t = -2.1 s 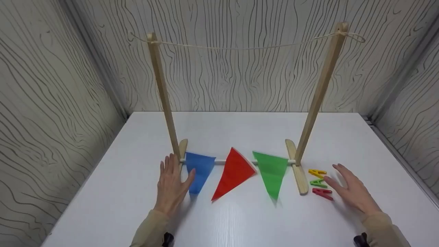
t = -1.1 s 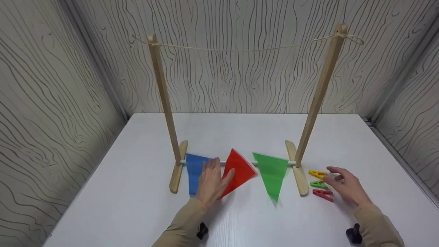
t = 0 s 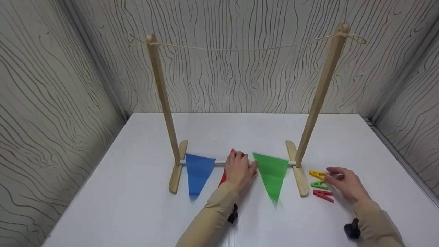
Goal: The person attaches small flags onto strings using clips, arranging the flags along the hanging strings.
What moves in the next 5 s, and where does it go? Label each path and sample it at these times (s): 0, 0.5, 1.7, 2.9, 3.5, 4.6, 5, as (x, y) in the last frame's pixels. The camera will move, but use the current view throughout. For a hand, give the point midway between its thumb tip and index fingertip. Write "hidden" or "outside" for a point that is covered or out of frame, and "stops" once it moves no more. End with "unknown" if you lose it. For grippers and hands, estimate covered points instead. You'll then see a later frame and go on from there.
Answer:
green triangular flag: (272, 174) (272, 174) (272, 172) (266, 166) (270, 155) (270, 143) (272, 136)
yellow clothespin: (318, 175) (318, 175) (319, 174) (321, 160) (320, 152) (320, 129) (321, 121)
left hand: (256, 167) (259, 170) (263, 166) (266, 156) (267, 149) (265, 131) (266, 124)
right hand: (331, 179) (331, 181) (330, 181) (333, 164) (331, 156) (334, 133) (335, 124)

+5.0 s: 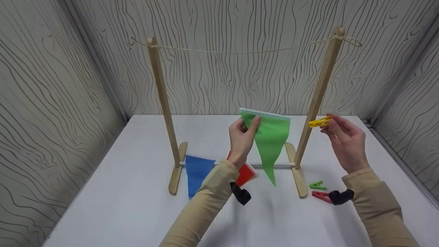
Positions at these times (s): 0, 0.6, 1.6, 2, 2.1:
green triangular flag: (270, 137) (274, 127) (278, 110) (279, 103) (280, 102)
yellow clothespin: (319, 123) (322, 109) (333, 79) (336, 68) (338, 65)
left hand: (265, 125) (269, 114) (272, 99) (273, 93) (274, 92)
right hand: (333, 125) (336, 111) (349, 83) (352, 73) (354, 70)

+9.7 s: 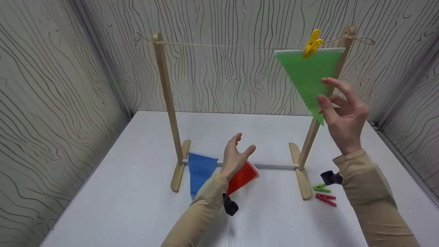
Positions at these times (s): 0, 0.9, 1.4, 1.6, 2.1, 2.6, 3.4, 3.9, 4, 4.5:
left hand: (253, 146) (242, 164) stops
right hand: (327, 97) (327, 170) (334, 182) (334, 185) (332, 190) (332, 193) (330, 192) stops

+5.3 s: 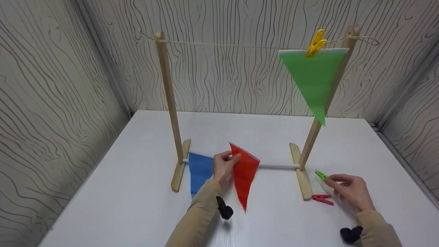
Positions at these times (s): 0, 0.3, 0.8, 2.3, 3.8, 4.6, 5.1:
red triangular flag: (244, 171) (245, 168) (245, 161) (244, 139) (242, 116) (245, 103) (246, 96)
green clothespin: (322, 176) (323, 173) (327, 167) (321, 154) (327, 138) (321, 116) (315, 98)
left hand: (244, 160) (245, 158) (248, 154) (242, 133) (236, 109) (238, 97) (239, 89)
right hand: (331, 185) (333, 180) (333, 171) (331, 159) (338, 144) (334, 122) (331, 101)

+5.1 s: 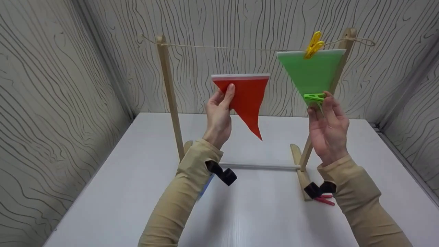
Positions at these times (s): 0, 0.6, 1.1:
red triangular flag: (246, 97) (249, 89) (252, 81)
green clothespin: (314, 98) (302, 75) (290, 63)
left hand: (239, 91) (241, 81) (245, 73)
right hand: (330, 102) (316, 77) (303, 65)

